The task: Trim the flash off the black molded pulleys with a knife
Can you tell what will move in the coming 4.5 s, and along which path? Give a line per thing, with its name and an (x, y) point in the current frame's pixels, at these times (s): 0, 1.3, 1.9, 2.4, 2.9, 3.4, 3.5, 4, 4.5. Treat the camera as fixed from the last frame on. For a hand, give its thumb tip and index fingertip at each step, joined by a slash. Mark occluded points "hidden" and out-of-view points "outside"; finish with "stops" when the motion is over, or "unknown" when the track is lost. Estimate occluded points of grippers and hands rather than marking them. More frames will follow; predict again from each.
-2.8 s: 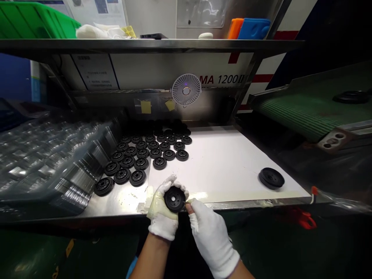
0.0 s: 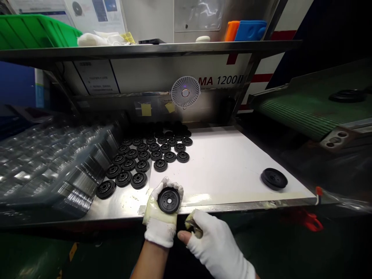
black molded pulley: (169, 201) (177, 209) (180, 206) (181, 212) (182, 218) (185, 221) (185, 221) (186, 222) (186, 225)
slim utility knife: (193, 225) (229, 208) (256, 223) (230, 208) (225, 200) (223, 205) stops
left hand: (166, 184)/(165, 182) (170, 184)/(174, 183) (170, 189)/(181, 185) (175, 195)/(184, 189) (176, 200)/(191, 195) (177, 194)/(199, 219) (178, 195)/(199, 224) (179, 195)/(201, 220) (180, 197)/(203, 228)
right hand: (184, 227)/(194, 233) (229, 215)/(222, 201) (227, 205)/(218, 193) (205, 206)/(203, 213) (199, 200)/(202, 220) (199, 206)/(199, 223) (199, 207)/(199, 223) (198, 208)/(205, 231) (198, 210)/(202, 231)

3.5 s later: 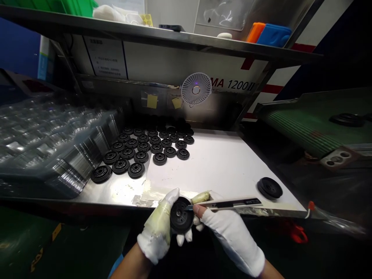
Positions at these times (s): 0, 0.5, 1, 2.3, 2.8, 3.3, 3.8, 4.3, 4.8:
right hand: (200, 203)/(195, 219) (198, 204)/(201, 227) (196, 206)/(198, 227) (197, 207)/(200, 226) (199, 204)/(195, 226) (198, 206)/(200, 228) stops

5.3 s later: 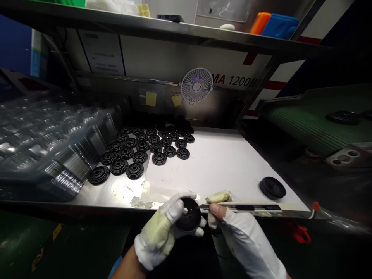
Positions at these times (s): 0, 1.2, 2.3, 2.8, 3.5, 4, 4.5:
black molded pulley: (188, 215) (184, 217) (178, 201) (163, 181) (150, 165) (152, 161) (152, 161)
black molded pulley: (343, 118) (343, 118) (343, 118) (343, 118) (342, 111) (229, 181) (171, 193)
slim utility knife: (239, 208) (236, 221) (293, 234) outside (358, 100) (243, 165) (205, 184)
left hand: (184, 199)/(196, 199) (193, 216)/(198, 208) (176, 206)/(186, 191) unknown
right hand: (214, 201)/(215, 215) (207, 214)/(213, 233) (249, 229)/(244, 228) outside (346, 88)/(371, 99) (234, 168)/(237, 172) (204, 188)/(202, 198)

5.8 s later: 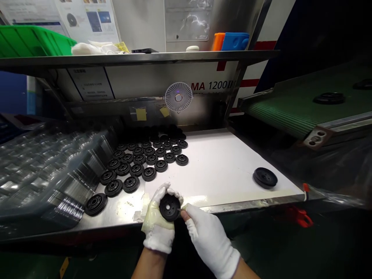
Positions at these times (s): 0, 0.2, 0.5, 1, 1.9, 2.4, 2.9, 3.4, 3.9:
slim utility knife: (183, 211) (179, 214) (179, 213) (177, 215) (184, 214) (185, 212) (185, 212) (181, 219) (179, 216)
right hand: (186, 212)/(184, 219) (182, 215)/(182, 225) (182, 214)/(179, 221) (180, 216)/(180, 226) (186, 216)/(187, 225) (187, 216)/(187, 226) (188, 217)/(187, 225) (185, 220)/(185, 232) (184, 219)/(184, 230)

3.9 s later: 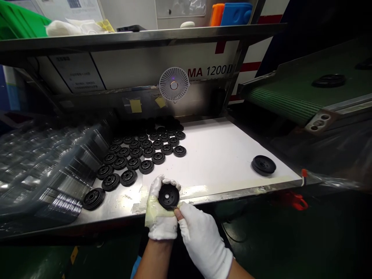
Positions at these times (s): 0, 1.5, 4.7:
black molded pulley: (169, 196) (168, 198) (161, 170)
black molded pulley: (264, 164) (264, 164) (214, 189)
slim utility knife: (177, 208) (199, 211) (219, 174)
right hand: (182, 210)/(183, 221) (197, 223)/(196, 211) (222, 176)/(219, 180)

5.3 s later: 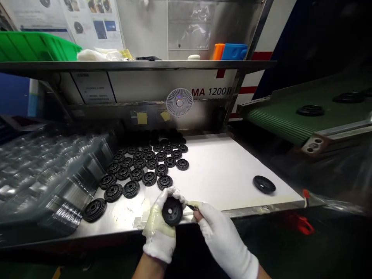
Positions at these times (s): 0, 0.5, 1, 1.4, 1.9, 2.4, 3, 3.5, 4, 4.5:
slim utility knife: (194, 208) (186, 217) (189, 213) (182, 217) (183, 216) (182, 219) (184, 218) (188, 215) (188, 219) (201, 229)
right hand: (197, 212)/(191, 215) (189, 219)/(190, 230) (191, 216)/(192, 225) (185, 220)/(185, 229) (186, 219)/(186, 229) (186, 221)/(187, 233) (188, 221)/(189, 232) (192, 219)/(192, 229) (191, 220)/(191, 231) (193, 231)/(202, 238)

